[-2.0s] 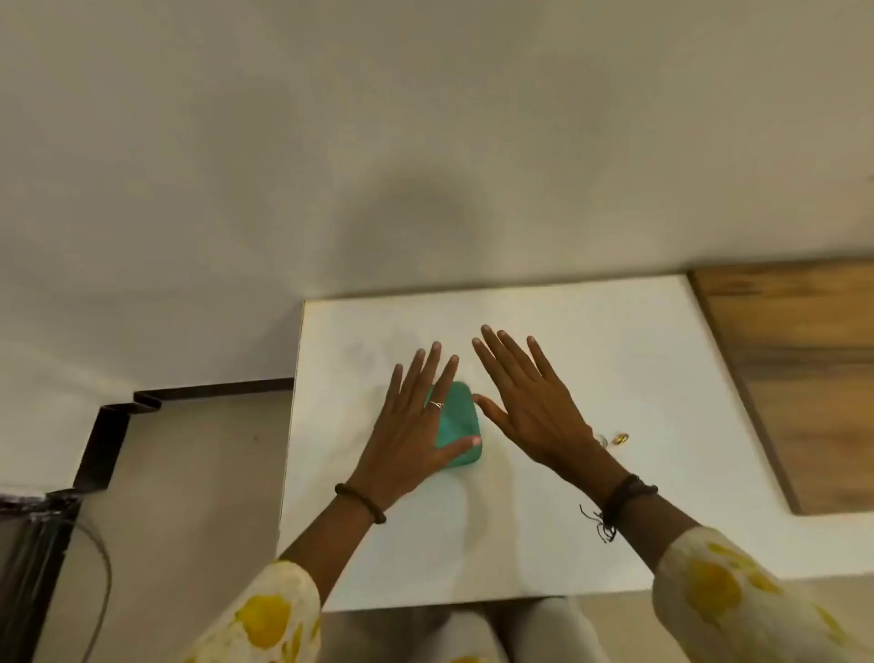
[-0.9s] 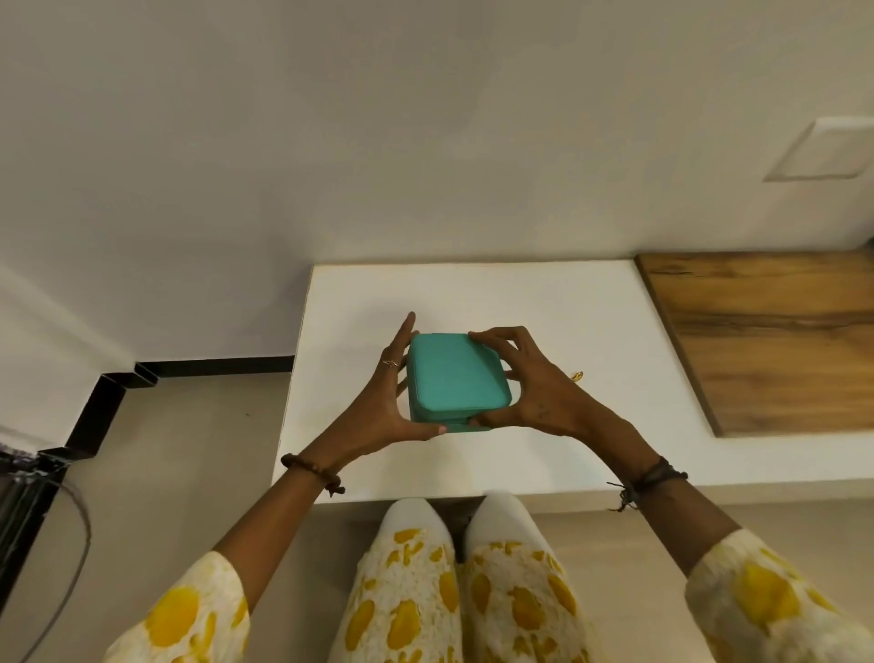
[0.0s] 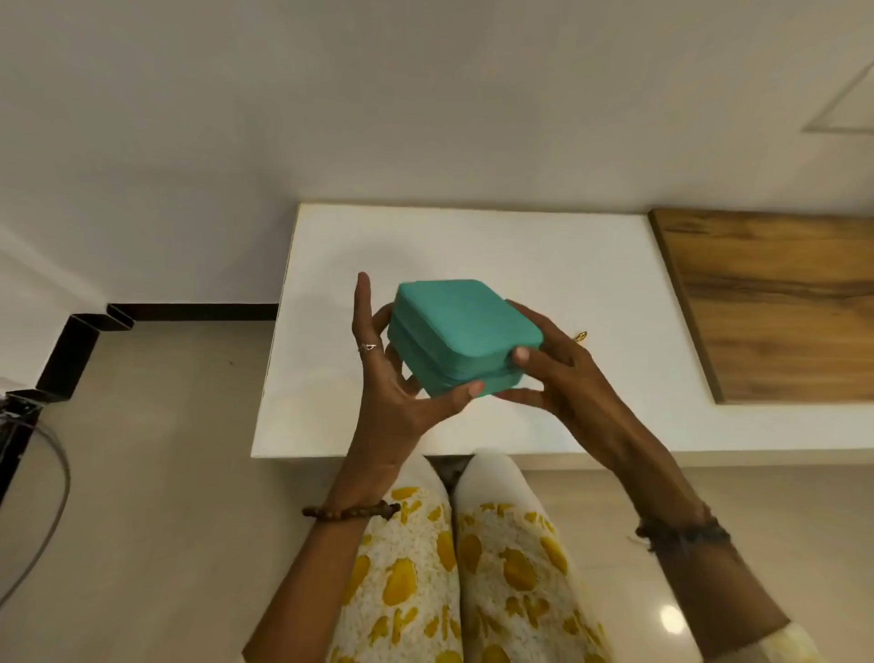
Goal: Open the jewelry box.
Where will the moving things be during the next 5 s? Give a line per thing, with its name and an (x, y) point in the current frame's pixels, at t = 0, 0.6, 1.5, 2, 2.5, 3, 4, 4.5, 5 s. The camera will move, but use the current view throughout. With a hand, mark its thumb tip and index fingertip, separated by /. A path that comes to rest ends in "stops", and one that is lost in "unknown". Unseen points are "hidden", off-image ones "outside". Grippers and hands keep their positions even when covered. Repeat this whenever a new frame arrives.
teal jewelry box: (463, 336) (502, 403) (444, 390) (455, 419) (428, 365) (458, 355) (441, 365) (474, 411) (485, 364)
left hand: (490, 390)/(384, 279) (444, 361)/(473, 349) (424, 351)/(443, 346) (446, 372)/(462, 371) (400, 328)/(413, 321) (377, 331)/(424, 332) (410, 344)/(408, 349) (460, 322)/(484, 358) (485, 426)/(430, 319)
right hand: (514, 359)/(496, 305) (500, 322)/(501, 338) (495, 323)/(462, 302) (524, 361)/(496, 356) (512, 346)/(509, 347) (541, 372)/(530, 368) (488, 410)/(475, 408) (512, 468)/(510, 325) (454, 394)/(523, 327)

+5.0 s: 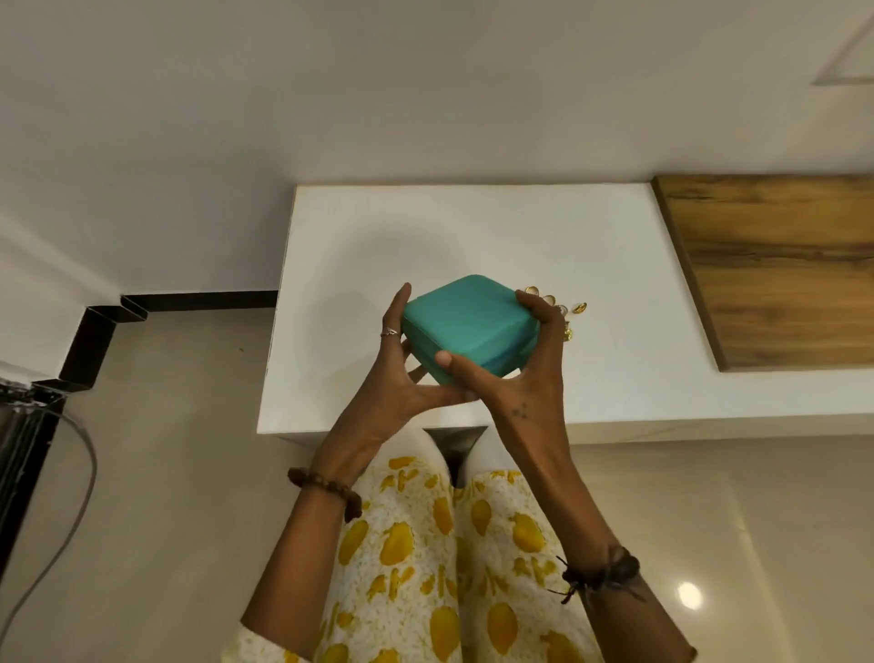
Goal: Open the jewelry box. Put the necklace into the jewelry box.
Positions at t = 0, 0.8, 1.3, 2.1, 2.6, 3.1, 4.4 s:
teal jewelry box: (470, 328) (443, 344) (438, 337) (436, 337) (437, 338) (437, 339) (424, 333)
silver pendant necklace: hidden (422, 328) (422, 328) (420, 314) (420, 319) (418, 339) (462, 299)
left hand: (476, 392)/(420, 289) (430, 418)/(406, 316) (433, 416)/(400, 311) (432, 419)/(407, 319) (432, 417)/(415, 329) (435, 415)/(421, 341) (471, 368)/(447, 303)
right hand: (440, 359)/(511, 292) (480, 285)/(486, 275) (478, 266)/(477, 272) (427, 301)/(428, 306) (431, 288)/(421, 295) (414, 295)/(407, 300) (457, 236)/(441, 222)

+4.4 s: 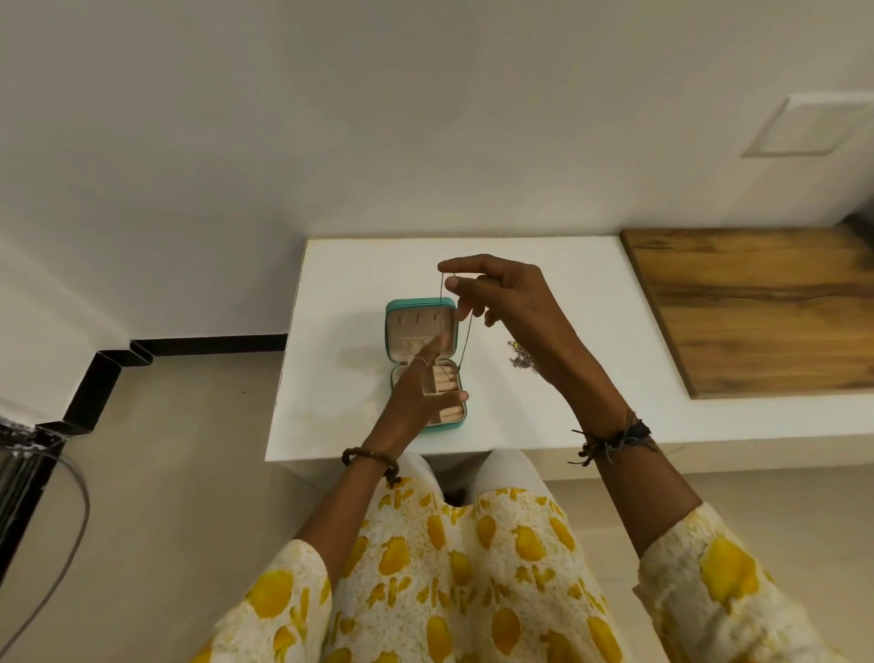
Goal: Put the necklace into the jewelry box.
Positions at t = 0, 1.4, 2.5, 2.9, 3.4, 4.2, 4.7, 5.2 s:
silver pendant necklace: (455, 325) (487, 263) (498, 285) (507, 297) (510, 311) (486, 323) (475, 318) (484, 323)
left hand: (464, 394)/(442, 337) (496, 340)/(453, 310) (487, 357)/(498, 351) (490, 373)/(500, 365) (500, 395)/(505, 378) (480, 392)/(482, 384) (474, 377)/(480, 373) (478, 372)/(468, 372)
right hand: (450, 275)/(437, 264) (487, 255)/(489, 194) (496, 238)/(515, 190) (508, 254)/(521, 223) (509, 269)/(517, 242) (487, 289)/(485, 265) (475, 285)/(472, 267) (481, 286)/(477, 279)

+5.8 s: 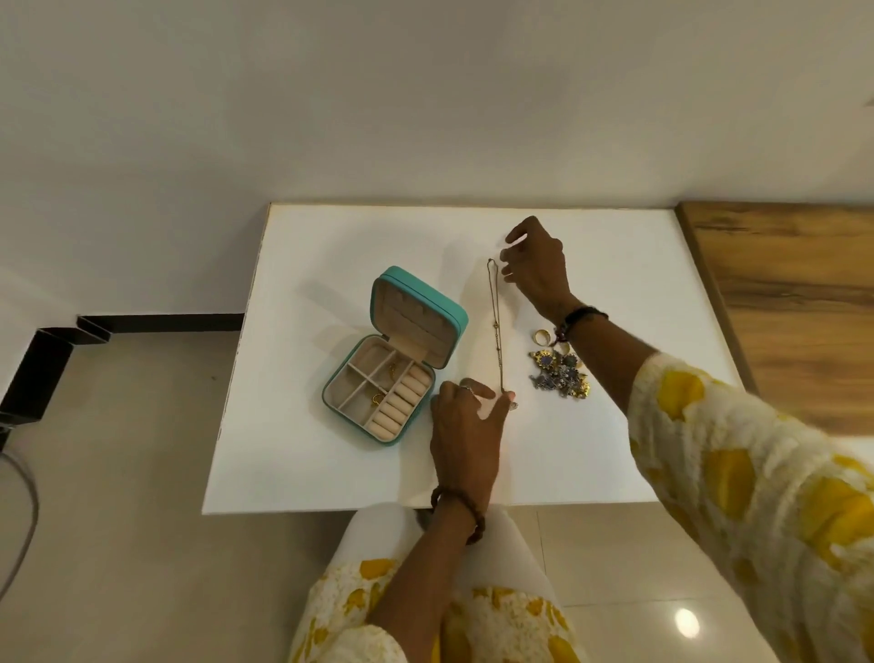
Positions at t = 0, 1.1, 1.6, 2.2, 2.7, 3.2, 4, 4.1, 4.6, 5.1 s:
gold heart pendant necklace: hidden hidden (391, 399) (393, 369) (405, 356) (423, 347) (511, 326) (512, 324) (511, 328) (492, 335)
left hand: (510, 389)/(488, 388) (385, 398)/(384, 381) (388, 397)/(376, 379) (421, 366)/(425, 351) (403, 335)/(419, 336) (419, 329)/(406, 322) (494, 274)/(506, 281) (493, 266)/(502, 271) (500, 248)/(507, 251) (478, 254)/(499, 260)
right hand: (510, 258)/(509, 247) (416, 383)/(415, 377) (417, 370)/(418, 372) (442, 308)/(441, 323) (447, 329)/(443, 329) (440, 306)/(438, 308) (502, 340)/(508, 327) (504, 348)/(506, 340) (496, 379)/(495, 376) (480, 383)/(476, 380)

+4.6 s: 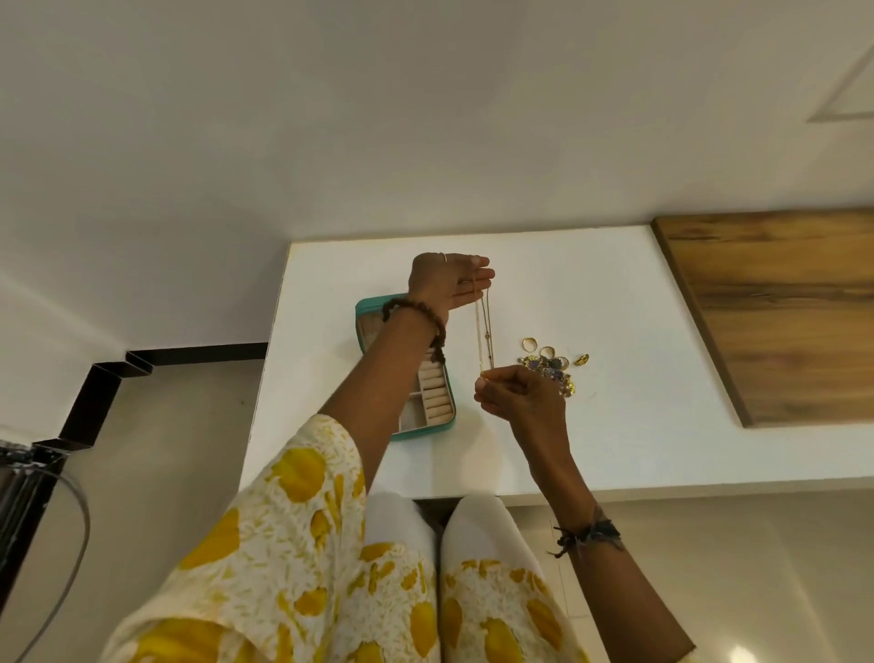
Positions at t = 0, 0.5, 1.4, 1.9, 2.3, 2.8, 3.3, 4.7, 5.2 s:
teal jewelry box: (407, 366) (407, 366) (407, 366) (407, 366) (407, 366) (407, 366) (385, 357) (419, 358) (399, 344)
gold heart pendant necklace: (479, 328) (472, 340) (471, 345) (470, 344) (462, 345) stops
left hand: (478, 267)/(486, 269) (467, 274)/(485, 278) (468, 291)/(467, 286) (461, 279)/(462, 279) (506, 269)/(505, 267) (395, 411)/(367, 396) (368, 414)/(357, 380) (452, 395)/(424, 361) (450, 381)/(446, 364)
right hand: (481, 379)/(481, 377) (472, 386)/(469, 383) (478, 396)/(478, 398) (478, 398)/(479, 399) (502, 393)/(497, 390) (470, 391)/(471, 380) (437, 399)/(436, 385) (532, 347)/(527, 339) (535, 339)/(533, 339)

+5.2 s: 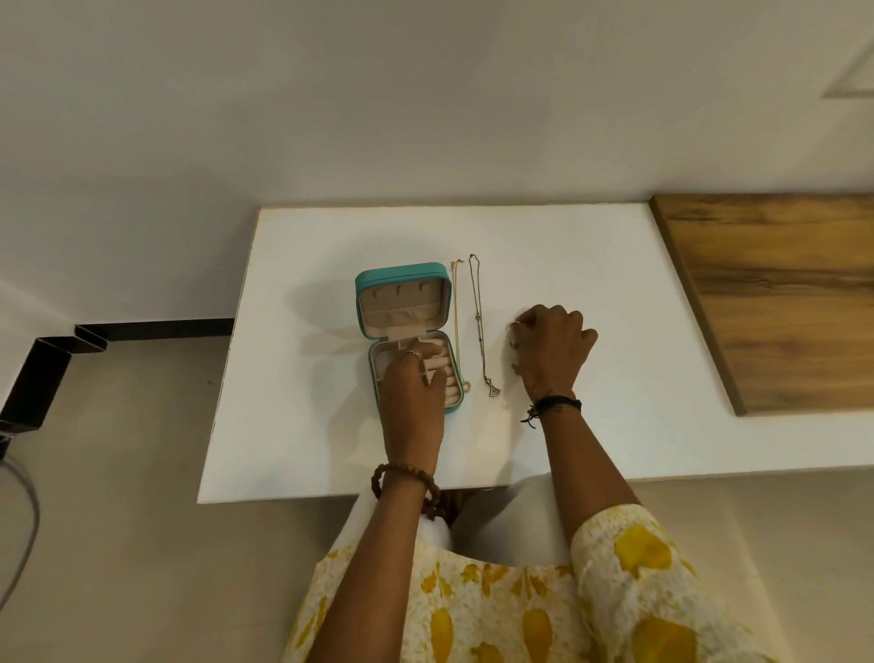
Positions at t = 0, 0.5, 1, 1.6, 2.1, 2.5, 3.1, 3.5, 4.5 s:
gold heart pendant necklace: (456, 325) (456, 325) (456, 325) (456, 325) (448, 331) (441, 316) (428, 323) (423, 316) (415, 273)
left hand: (438, 366)/(434, 346) (415, 360)/(415, 350) (442, 341)/(445, 328) (453, 356)/(455, 312) (451, 343)/(442, 308) (433, 313)/(430, 296) (436, 291)/(452, 296) (432, 282)/(439, 304) (396, 275)/(400, 276)
right hand: (528, 321)/(525, 321) (524, 330)/(523, 331) (516, 302)/(511, 300) (473, 269)/(467, 272) (457, 254)/(465, 261) (458, 257)/(456, 272) (453, 280)/(443, 279) (434, 286)/(440, 305) (470, 261)/(465, 282)

